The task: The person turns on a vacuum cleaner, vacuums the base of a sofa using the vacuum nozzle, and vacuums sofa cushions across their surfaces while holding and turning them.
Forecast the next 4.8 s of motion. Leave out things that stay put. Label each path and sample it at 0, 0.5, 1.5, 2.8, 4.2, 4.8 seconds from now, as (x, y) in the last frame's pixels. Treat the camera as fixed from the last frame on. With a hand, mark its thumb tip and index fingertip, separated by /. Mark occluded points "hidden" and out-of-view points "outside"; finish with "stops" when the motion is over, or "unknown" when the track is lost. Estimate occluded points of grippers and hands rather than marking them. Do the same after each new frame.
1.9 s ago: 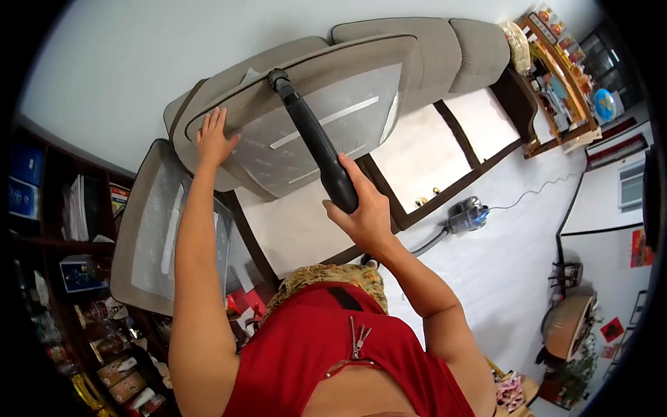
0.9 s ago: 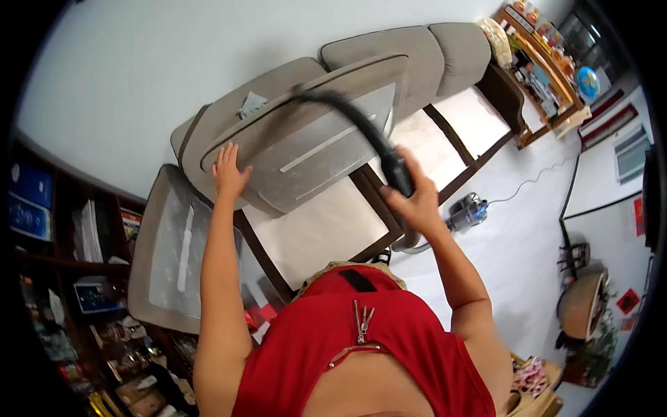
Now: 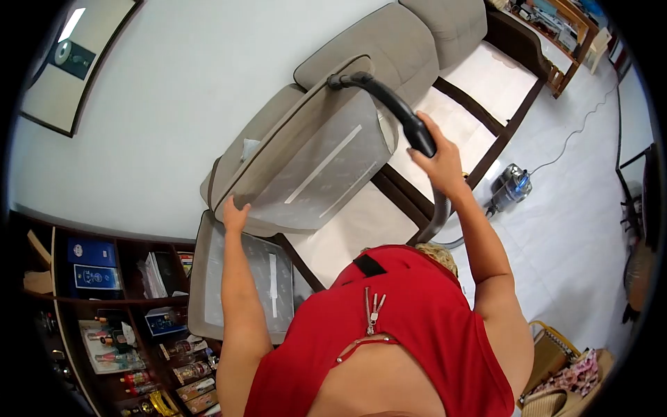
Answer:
grey sofa seat cushion: (313, 154) (321, 150) (327, 138) (340, 141) stops
black vacuum nozzle handle with hose: (391, 101) (405, 90) (432, 113) (442, 93) (435, 128) (441, 117)
left hand: (248, 206)/(233, 194) (271, 176)/(252, 158) (289, 133)/(272, 115) (299, 138)/(276, 123) (296, 131)/(274, 117) (297, 133)/(274, 118)
right hand: (414, 152)/(420, 113) (428, 131)/(430, 95) (436, 148)/(447, 133) (457, 129)/(458, 114) (442, 160)/(449, 147) (447, 145)/(450, 137)

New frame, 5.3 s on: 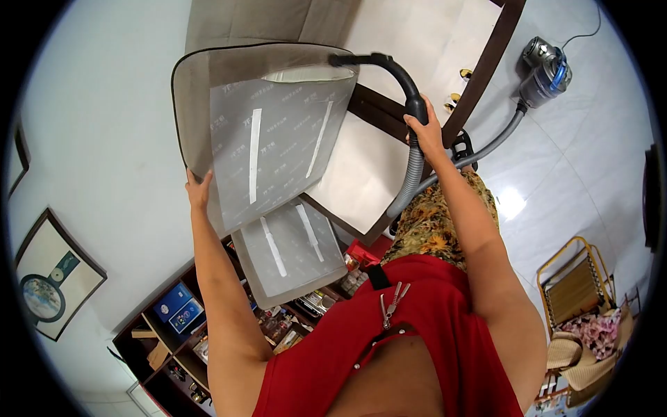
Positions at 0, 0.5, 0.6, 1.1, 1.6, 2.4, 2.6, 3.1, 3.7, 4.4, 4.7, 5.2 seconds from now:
grey sofa seat cushion: (261, 130) (260, 127) (258, 133) (250, 142) (243, 161) (234, 203) (239, 213) (252, 233) (263, 241) (270, 251) (267, 261) (270, 266)
black vacuum nozzle handle with hose: (396, 71) (346, 42) (299, 59) (237, 94) (186, 222) (177, 277) (179, 270) (215, 318) (225, 328) (248, 353) (241, 356) (248, 346)
left hand: (211, 172)/(188, 168) (212, 173)/(187, 170) (213, 174)/(188, 170) (217, 175)/(190, 171) (226, 187)/(197, 181) (249, 211)/(215, 207) (260, 219)/(226, 216) (283, 234)/(252, 234) (272, 266)/(258, 271) (272, 273)/(261, 276) stops
right hand: (406, 119)/(419, 96) (386, 128)/(397, 85) (358, 149)/(364, 87) (315, 157)/(299, 102) (272, 258)/(214, 236) (272, 353)/(202, 319) (288, 373)/(211, 339) (280, 382)/(224, 362) (311, 416)/(283, 408) (317, 408)/(286, 399) (291, 399)/(262, 388) (285, 377)/(257, 368)

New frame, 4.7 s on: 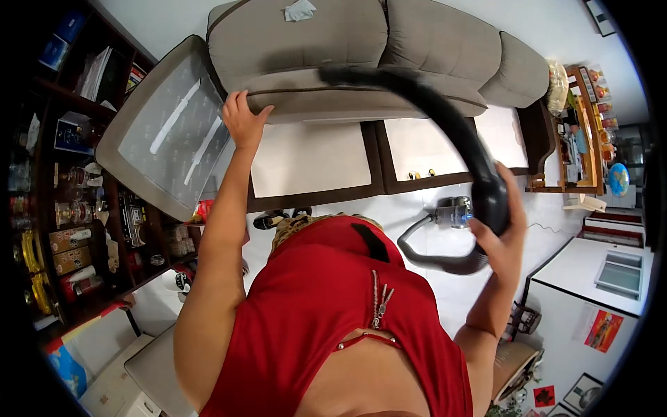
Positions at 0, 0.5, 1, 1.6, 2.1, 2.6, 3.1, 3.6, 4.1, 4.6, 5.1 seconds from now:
grey sofa seat cushion: (349, 99) (333, 105) (337, 95) (348, 90) (371, 93) (390, 91) (396, 92) (413, 94) (420, 89) (432, 90) (416, 69)
black vacuum nozzle handle with hose: (438, 109) (362, 110) (354, 106) (410, 116) (467, 136) (525, 170) (516, 181) (508, 154) (501, 151) (513, 133) (528, 87)
left hand: (269, 107)/(247, 92) (259, 113)/(231, 97) (251, 102)/(231, 89) (245, 83)/(230, 70) (320, 69)/(302, 44) (364, 70)/(349, 44) (385, 74)/(388, 49) (432, 78)/(436, 47) (454, 67)/(461, 43) (450, 54)/(456, 37) (383, 20)/outside
right hand: (472, 225)/(492, 166) (407, 208)/(421, 147) (398, 204)/(413, 143) (423, 191)/(447, 152) (456, 193)/(484, 162) (507, 206)/(521, 192) (498, 213)/(510, 203) (496, 186)/(499, 177) (490, 180)/(494, 175) (504, 167)/(508, 158) (535, 156)/(537, 130)

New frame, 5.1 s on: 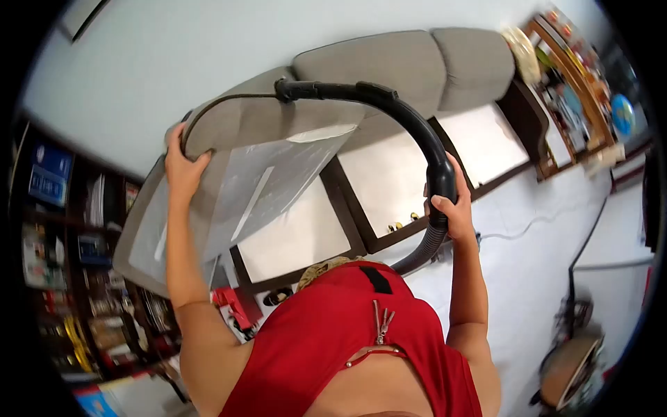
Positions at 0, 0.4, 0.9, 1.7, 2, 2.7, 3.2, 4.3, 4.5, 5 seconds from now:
grey sofa seat cushion: (261, 169) (218, 192) (206, 215) (239, 195) (241, 206) (243, 213) (263, 145) (296, 129) (292, 128) (288, 123)
black vacuum nozzle handle with hose: (396, 108) (325, 113) (256, 128) (374, 126) (393, 129) (423, 124) (442, 102) (311, 76) (266, 81) (255, 80)
left hand: (204, 152)/(184, 124) (139, 207)/(120, 188) (122, 227)/(119, 224) (199, 169)/(178, 142) (238, 170)/(230, 132) (191, 167)/(190, 169) (195, 104)/(194, 99) (240, 139)/(224, 130) (237, 140)/(218, 129) (225, 113)/(208, 96)
right hand: (434, 200)/(442, 153) (374, 182)/(375, 137) (344, 214)/(337, 153) (402, 193)/(409, 154) (411, 194)/(419, 160) (436, 190)/(444, 156) (457, 188)/(470, 152) (342, 144)/(355, 100) (291, 132)/(299, 90) (277, 111)/(274, 76)

